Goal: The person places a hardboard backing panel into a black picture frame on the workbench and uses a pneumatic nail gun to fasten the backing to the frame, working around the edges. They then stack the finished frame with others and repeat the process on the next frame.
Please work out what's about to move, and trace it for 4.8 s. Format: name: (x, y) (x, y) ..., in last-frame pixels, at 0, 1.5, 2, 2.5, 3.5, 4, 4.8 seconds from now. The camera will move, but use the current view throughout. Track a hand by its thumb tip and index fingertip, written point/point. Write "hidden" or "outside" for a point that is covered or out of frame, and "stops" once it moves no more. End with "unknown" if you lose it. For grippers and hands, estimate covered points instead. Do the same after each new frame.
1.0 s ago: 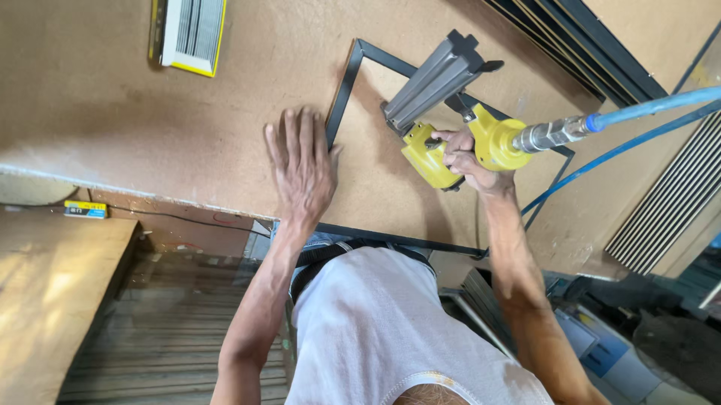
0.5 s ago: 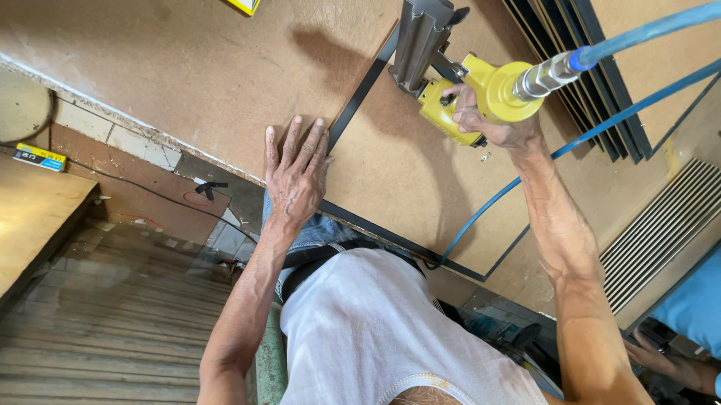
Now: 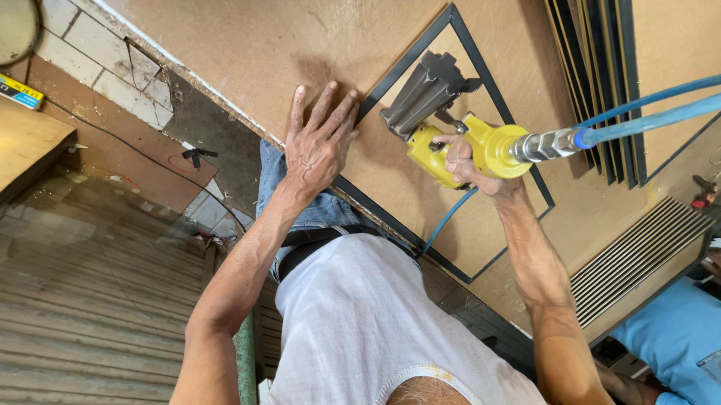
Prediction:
yellow pneumatic nail gun: (451, 135) (445, 219) (440, 213) (474, 243) (493, 275) (508, 289) (530, 293)
left hand: (353, 133)/(355, 105) (347, 204)/(385, 134) (351, 202)/(387, 134) (373, 193)/(401, 148) (392, 231)/(429, 181) (428, 229)/(456, 213) (420, 254)/(446, 215)
right hand: (453, 164)/(465, 171) (462, 249)/(463, 236) (462, 245)/(460, 232) (486, 274)/(488, 262) (503, 303)/(504, 293) (519, 314)/(520, 306) (528, 304)/(528, 304)

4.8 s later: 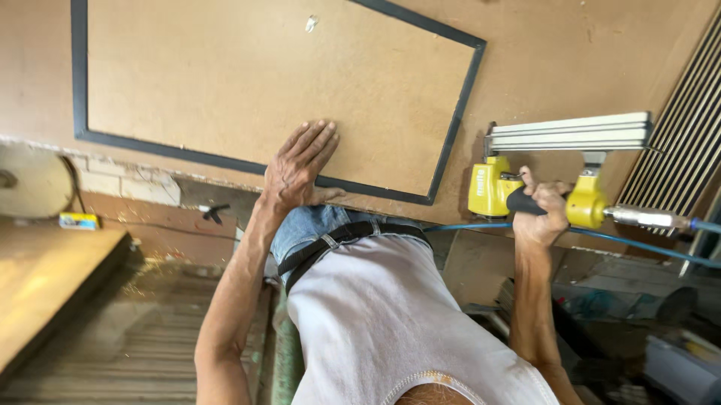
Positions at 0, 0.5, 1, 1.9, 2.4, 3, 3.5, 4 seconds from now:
black picture frame with hardboard backing: (276, 84) (276, 84) (268, 61) outside outside outside outside hidden
left hand: (342, 194)/(337, 132) (219, 85)/(154, 43) (102, 14)/(67, 19) outside outside outside outside (407, 210)/(409, 205)
right hand: (544, 194)/(546, 195) (513, 184)/(504, 171) (447, 155)/(454, 150) outside outside outside (483, 126)/(479, 117) (408, 241)/(405, 236)

